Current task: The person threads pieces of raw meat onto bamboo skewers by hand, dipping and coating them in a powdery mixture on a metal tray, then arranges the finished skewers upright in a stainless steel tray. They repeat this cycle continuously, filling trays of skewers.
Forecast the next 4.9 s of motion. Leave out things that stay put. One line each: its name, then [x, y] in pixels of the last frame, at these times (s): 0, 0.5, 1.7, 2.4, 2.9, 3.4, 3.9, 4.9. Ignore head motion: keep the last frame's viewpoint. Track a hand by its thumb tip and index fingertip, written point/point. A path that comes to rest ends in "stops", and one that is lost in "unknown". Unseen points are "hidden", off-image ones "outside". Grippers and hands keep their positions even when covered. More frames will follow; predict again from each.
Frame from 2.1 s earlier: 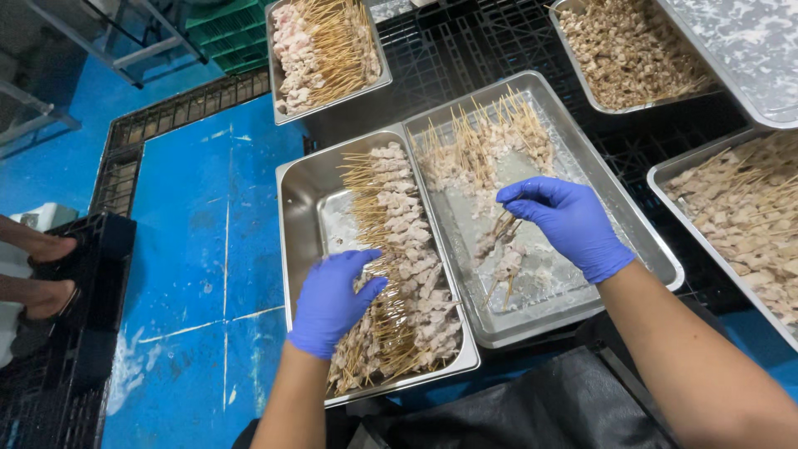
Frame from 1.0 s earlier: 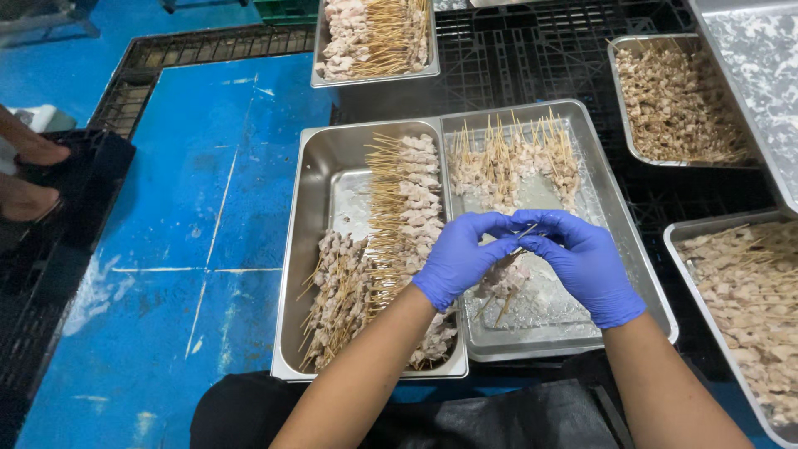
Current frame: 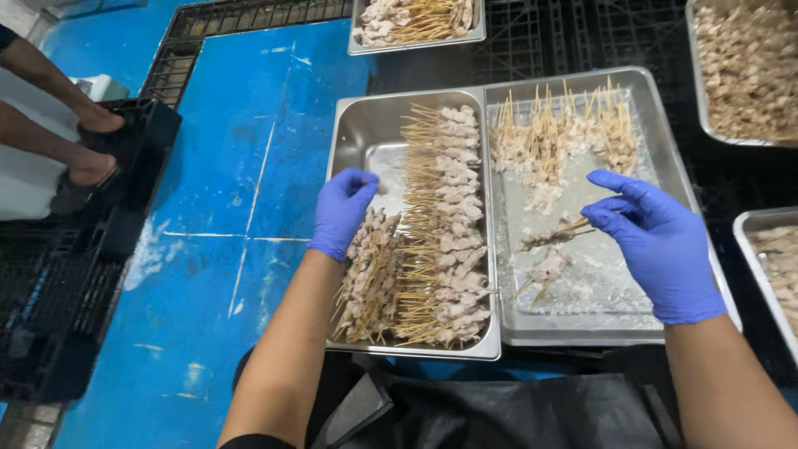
bunch of raw meat skewers: [552, 236] [546, 235] [563, 237] [569, 227] [559, 222] [566, 229] [567, 232] [582, 219]
raw meat skewer: [372, 227] [375, 247] hidden hidden hidden hidden hidden hidden
raw meat skewer: hidden hidden hidden [393, 211] [386, 244] hidden hidden hidden
left hand: [375, 185]/[375, 181] [372, 220]/[374, 215] [572, 228]/[571, 215] [399, 176]/[399, 172] [389, 225]/[389, 224] [372, 233]/[379, 229] [548, 242]/[553, 218] [382, 161]/[383, 154]
right hand: [595, 216]/[597, 179] [584, 215]/[586, 181] [591, 214]/[584, 196] [594, 213]/[591, 200] [586, 210]/[582, 197] [576, 219]/[572, 205] [564, 219]/[563, 207] [602, 203]/[599, 185]

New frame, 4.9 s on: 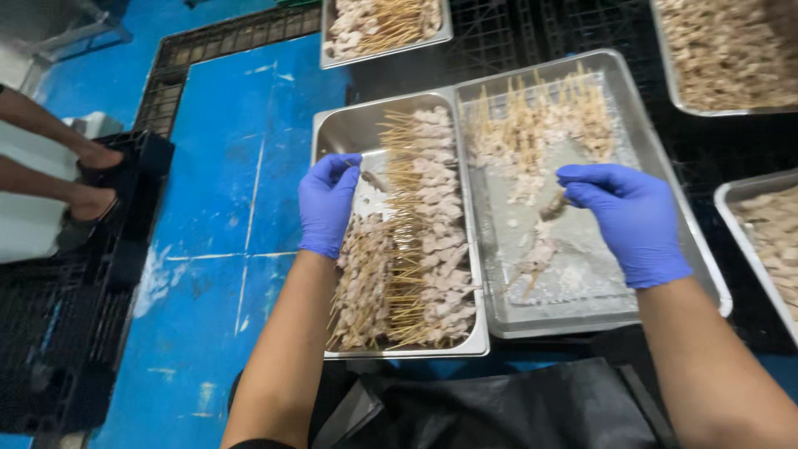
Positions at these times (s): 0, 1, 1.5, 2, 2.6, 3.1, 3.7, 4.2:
bunch of raw meat skewers: [554, 207] [550, 212] [555, 208] [559, 206] [566, 209] [585, 191] [555, 196] [546, 198]
raw meat skewer: hidden hidden hidden hidden [531, 222] [344, 204] [359, 239] hidden
left hand: [357, 170]/[358, 163] [480, 227]/[485, 214] [556, 207]/[553, 189] [550, 201]/[559, 185] [529, 193]/[536, 179] [341, 175]/[343, 164] [353, 224]/[355, 221] [552, 212]/[556, 187]
right hand: [571, 189]/[567, 172] [573, 181]/[570, 165] [577, 177]/[575, 163] [580, 175]/[577, 159] [596, 166]/[597, 152] [627, 156]/[638, 143] [591, 166]/[598, 152] [578, 182]/[578, 164]

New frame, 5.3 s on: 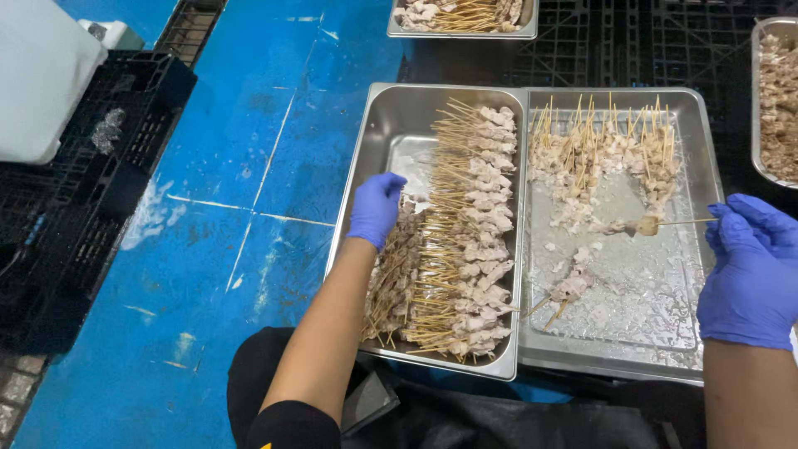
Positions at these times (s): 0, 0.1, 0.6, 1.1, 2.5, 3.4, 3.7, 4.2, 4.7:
bunch of raw meat skewers: [643, 226] [643, 226] [579, 212] [411, 174] hidden hidden hidden hidden hidden
pair of raw meat skewers: [567, 289] [567, 289] [567, 289] hidden [572, 277] [541, 212] [389, 229] [379, 216] [373, 199]
left hand: [398, 185]/[402, 178] [401, 195]/[408, 189] [403, 219]/[401, 200] [374, 218]/[368, 201] [379, 237]/[374, 212] [417, 227]/[421, 206] [394, 223]/[394, 195] [384, 215]/[387, 198] [367, 175]/[370, 169]
right hand: [729, 216]/[743, 204] [726, 213]/[741, 199] [653, 200]/[670, 183] [431, 156]/[424, 148] [554, 317]/[556, 313] [574, 205]/[574, 193] [429, 217]/[425, 207] [407, 191]/[404, 185] [413, 207]/[410, 197]

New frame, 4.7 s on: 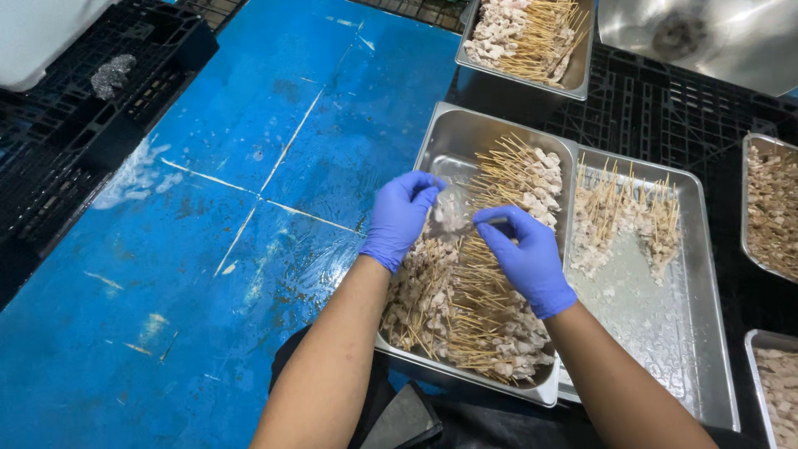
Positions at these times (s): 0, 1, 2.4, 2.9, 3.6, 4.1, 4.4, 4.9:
pair of raw meat skewers: [449, 215] [438, 212] [446, 239] hidden hidden hidden hidden hidden
small bunch of raw meat skewers: hidden hidden hidden hidden [601, 235] [597, 234] [608, 236] [664, 255]
left hand: [435, 189]/[439, 184] [422, 185]/[423, 178] [436, 207]/[436, 203] [474, 249]/[468, 235] [469, 242]/[462, 231] [470, 238]/[463, 228] stops
right hand: [483, 230]/[480, 220] [450, 185]/[444, 170] [531, 248]/[522, 232] [626, 263]/[624, 259] [586, 210]/[610, 208] [598, 201]/[604, 203] [616, 211]/[622, 212] [682, 236]/[683, 236]

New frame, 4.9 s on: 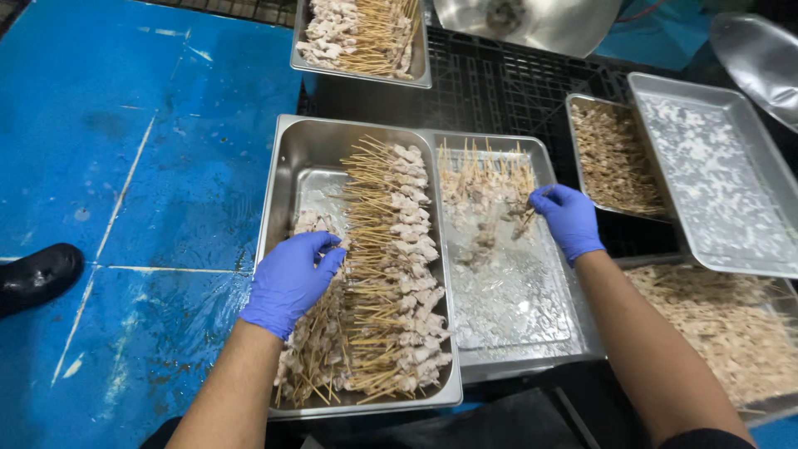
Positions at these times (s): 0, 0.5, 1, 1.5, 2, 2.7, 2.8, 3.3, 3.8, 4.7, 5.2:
small bunch of raw meat skewers: [524, 218] [400, 240] [302, 247] [310, 263] hidden hidden hidden hidden hidden hidden hidden
small bunch of pale meat skewers: hidden hidden hidden hidden [472, 243] [477, 250] [485, 248] [453, 239] [371, 300] [365, 292] [412, 259]
raw meat skewer: hidden hidden hidden hidden hidden hidden hidden hidden hidden [291, 237] [321, 258]
left hand: [342, 252]/[335, 243] [333, 254]/[334, 226] [260, 227]/[250, 209] [280, 226]/[270, 207] [295, 238]/[285, 220] [320, 243]/[313, 225] [333, 250]/[327, 232] [367, 283]/[371, 253] [385, 307]/[384, 282] [240, 214]/[243, 212] [319, 236]/[320, 232]
right hand: [532, 198]/[534, 197] [415, 222]/[413, 214] [292, 215]/[292, 207] [330, 249]/[316, 239] [472, 207]/[482, 200] [471, 227]/[475, 230] [487, 225]/[486, 225] [471, 239]/[471, 231] [376, 297]/[370, 281] [400, 281]/[397, 267] [460, 254]/[461, 240]

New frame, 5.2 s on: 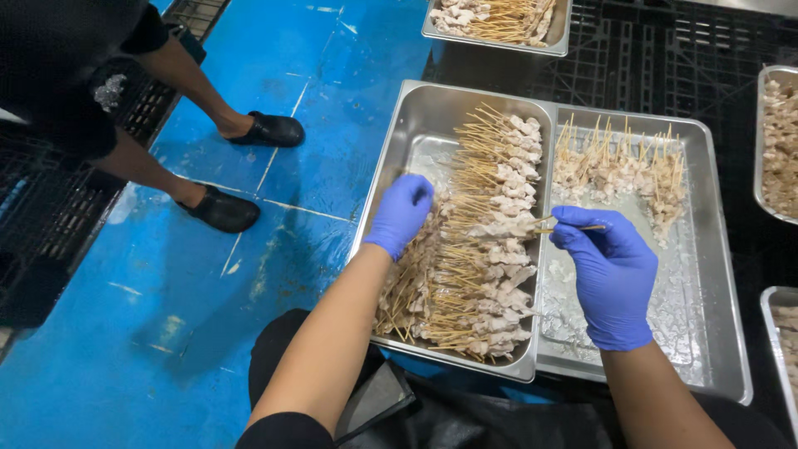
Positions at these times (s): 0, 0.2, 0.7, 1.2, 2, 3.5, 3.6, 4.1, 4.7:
small bunch of pale meat skewers: [509, 228] [512, 228] [493, 256] [472, 258] [501, 239] [420, 229] hidden hidden hidden
left hand: [425, 198]/[427, 194] [419, 212]/[433, 211] [498, 246]/[505, 225] [449, 196]/[452, 186] [487, 245]/[492, 225] [433, 212]/[433, 186] [427, 222]/[430, 188] [438, 268]/[443, 238] [431, 256]/[434, 228]
right hand: [562, 231]/[566, 217] [565, 233]/[570, 219] [508, 252]/[509, 238] [510, 254]/[508, 239] [525, 244]/[524, 230] [576, 222]/[570, 205] [595, 243]/[588, 227] [597, 200]/[602, 191] [555, 149]/[572, 135]

